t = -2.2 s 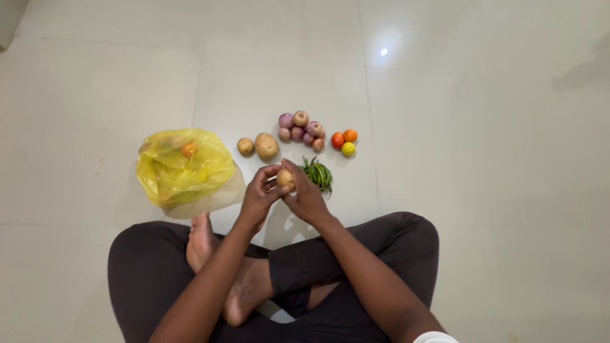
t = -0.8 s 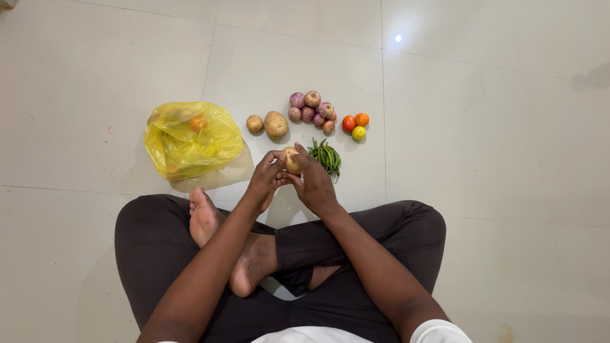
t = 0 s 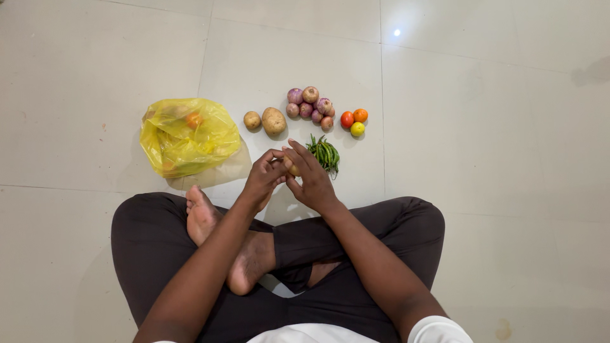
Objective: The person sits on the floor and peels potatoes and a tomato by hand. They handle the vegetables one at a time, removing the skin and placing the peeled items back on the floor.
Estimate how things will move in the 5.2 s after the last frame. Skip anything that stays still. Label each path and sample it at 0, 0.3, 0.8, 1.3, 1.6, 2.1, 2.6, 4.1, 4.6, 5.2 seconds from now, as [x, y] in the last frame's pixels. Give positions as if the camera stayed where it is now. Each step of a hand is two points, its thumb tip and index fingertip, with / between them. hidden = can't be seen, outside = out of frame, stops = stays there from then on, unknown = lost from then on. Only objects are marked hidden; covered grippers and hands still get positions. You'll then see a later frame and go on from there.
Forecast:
light brown oval potato: [292, 165] [293, 158] [291, 156] [280, 151] [281, 150] [281, 151] [283, 153] [278, 149] [280, 149] [290, 156]
left hand: [288, 162]/[288, 156] [285, 163]/[283, 148] [282, 156]/[289, 151] [282, 158]/[270, 141] [284, 160]/[270, 140] [284, 160]/[272, 140] [287, 163]/[275, 140] [283, 158]/[269, 137] [284, 159]/[271, 138] [285, 159]/[283, 145]
right hand: [287, 175]/[286, 147] [288, 173]/[295, 141] [289, 172]/[285, 151] [284, 173]/[292, 144] [285, 171]/[288, 149] [285, 172]/[292, 152] [285, 173]/[295, 158] [293, 163]/[301, 158] [288, 168]/[287, 153] [288, 174]/[291, 142]

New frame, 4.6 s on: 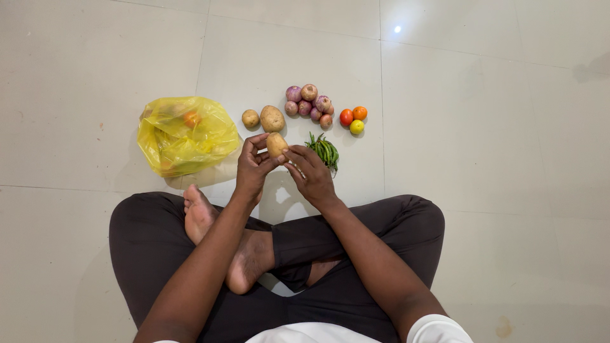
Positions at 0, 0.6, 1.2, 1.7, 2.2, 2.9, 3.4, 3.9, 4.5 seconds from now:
light brown oval potato: [277, 147] [287, 154] [290, 163] [285, 161] [283, 156] [289, 159] [289, 160] [285, 153] [291, 159]
left hand: [282, 157]/[269, 135] [283, 157]/[281, 142] [290, 164]/[290, 151] [286, 167]/[280, 155] [284, 165]/[277, 150] [289, 162]/[284, 144] [287, 163]/[288, 151] [275, 153]/[277, 146] [283, 161]/[284, 153]
right hand: [285, 166]/[285, 151] [286, 172]/[289, 139] [284, 176]/[285, 148] [284, 175]/[282, 150] [284, 175]/[280, 150] [283, 173]/[290, 142] stops

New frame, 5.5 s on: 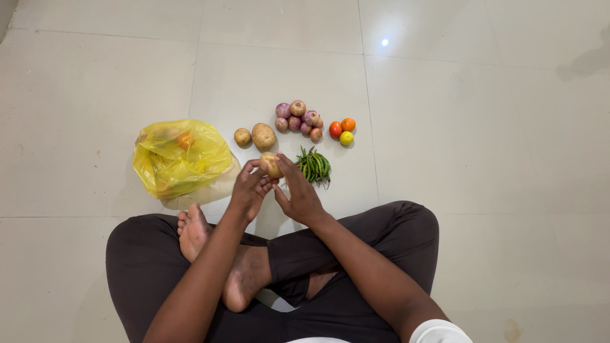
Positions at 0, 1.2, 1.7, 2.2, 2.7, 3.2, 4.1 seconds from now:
light brown oval potato: [272, 166] [283, 180] [274, 168] [281, 177] [276, 167] [279, 175] [265, 163]
left hand: [263, 166]/[264, 164] [283, 182]/[283, 169] [270, 168]/[269, 160] [278, 177]/[277, 165] [277, 175]/[269, 154] [286, 186]/[281, 165] [252, 160]/[267, 160]

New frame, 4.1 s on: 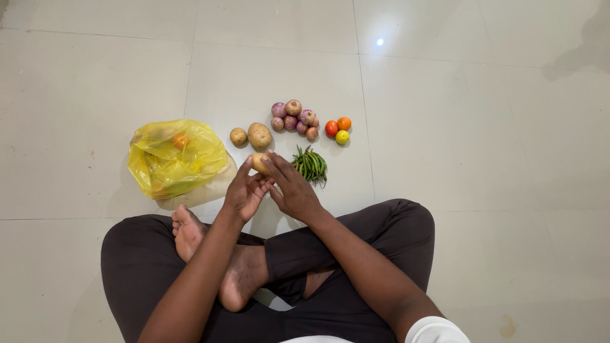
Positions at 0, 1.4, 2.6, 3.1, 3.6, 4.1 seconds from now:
light brown oval potato: [261, 163] [268, 169] [271, 171] [270, 170] [276, 177] [272, 169]
left hand: [249, 159]/[264, 160] [252, 161]/[273, 165] [260, 162]/[267, 167] [258, 161]/[265, 165] [273, 177]/[274, 169] [274, 176]/[269, 160]
right hand: [268, 187]/[265, 157] [267, 187]/[272, 166] [269, 188]/[276, 167] [277, 178]/[285, 173] [272, 186]/[270, 158] [273, 185]/[269, 160]

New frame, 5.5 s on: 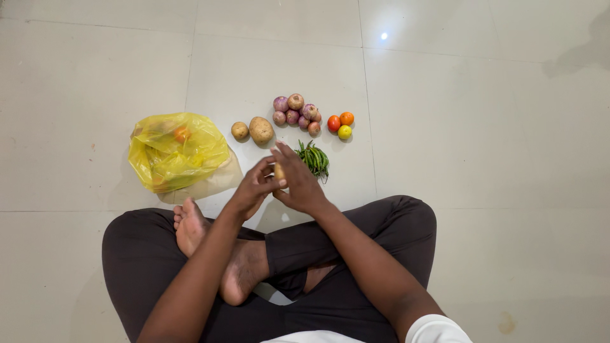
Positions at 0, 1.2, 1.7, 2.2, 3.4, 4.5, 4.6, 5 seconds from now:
light brown oval potato: [280, 172] [275, 165] [275, 167] [276, 166] [272, 164] [135, 182] [101, 200] [89, 275]
left hand: [281, 183]/[281, 161] [269, 166]/[272, 164] [274, 168]/[270, 162] [271, 165]/[271, 161] [275, 172]/[270, 156] [138, 175]/[131, 159] [100, 194]/[92, 181] [91, 266]/[79, 265]
right hand: [275, 186]/[275, 150] [273, 179]/[276, 160] [272, 181]/[279, 163] [269, 179]/[281, 161] [274, 179]/[274, 151] [256, 239]/[266, 238] [255, 240]/[265, 240] [255, 243]/[274, 245]

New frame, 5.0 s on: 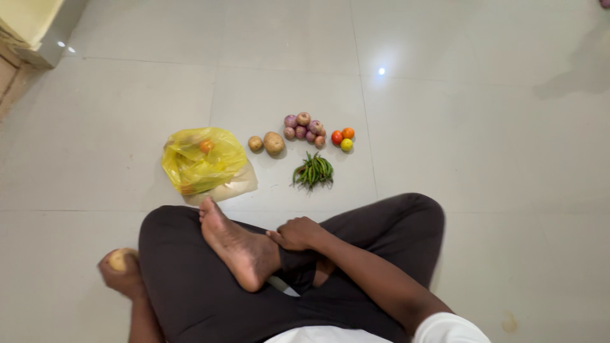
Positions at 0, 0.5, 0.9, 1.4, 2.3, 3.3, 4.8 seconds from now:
light brown oval potato: [121, 259] [121, 249] [114, 249] [105, 249] [295, 158] [297, 147] [300, 151]
left hand: [124, 252]/[114, 250] [122, 241]/[112, 240] [105, 244]/[94, 244] [80, 244]/[71, 242] [302, 170]/[289, 145] [295, 149]/[294, 143] [297, 147]/[297, 148]
right hand: [269, 232]/[285, 238] [307, 194]/[319, 195] [261, 248]/[256, 244] [264, 239]/[272, 239] [292, 171]/[295, 140] [296, 164]/[300, 139] [294, 164]/[299, 136]

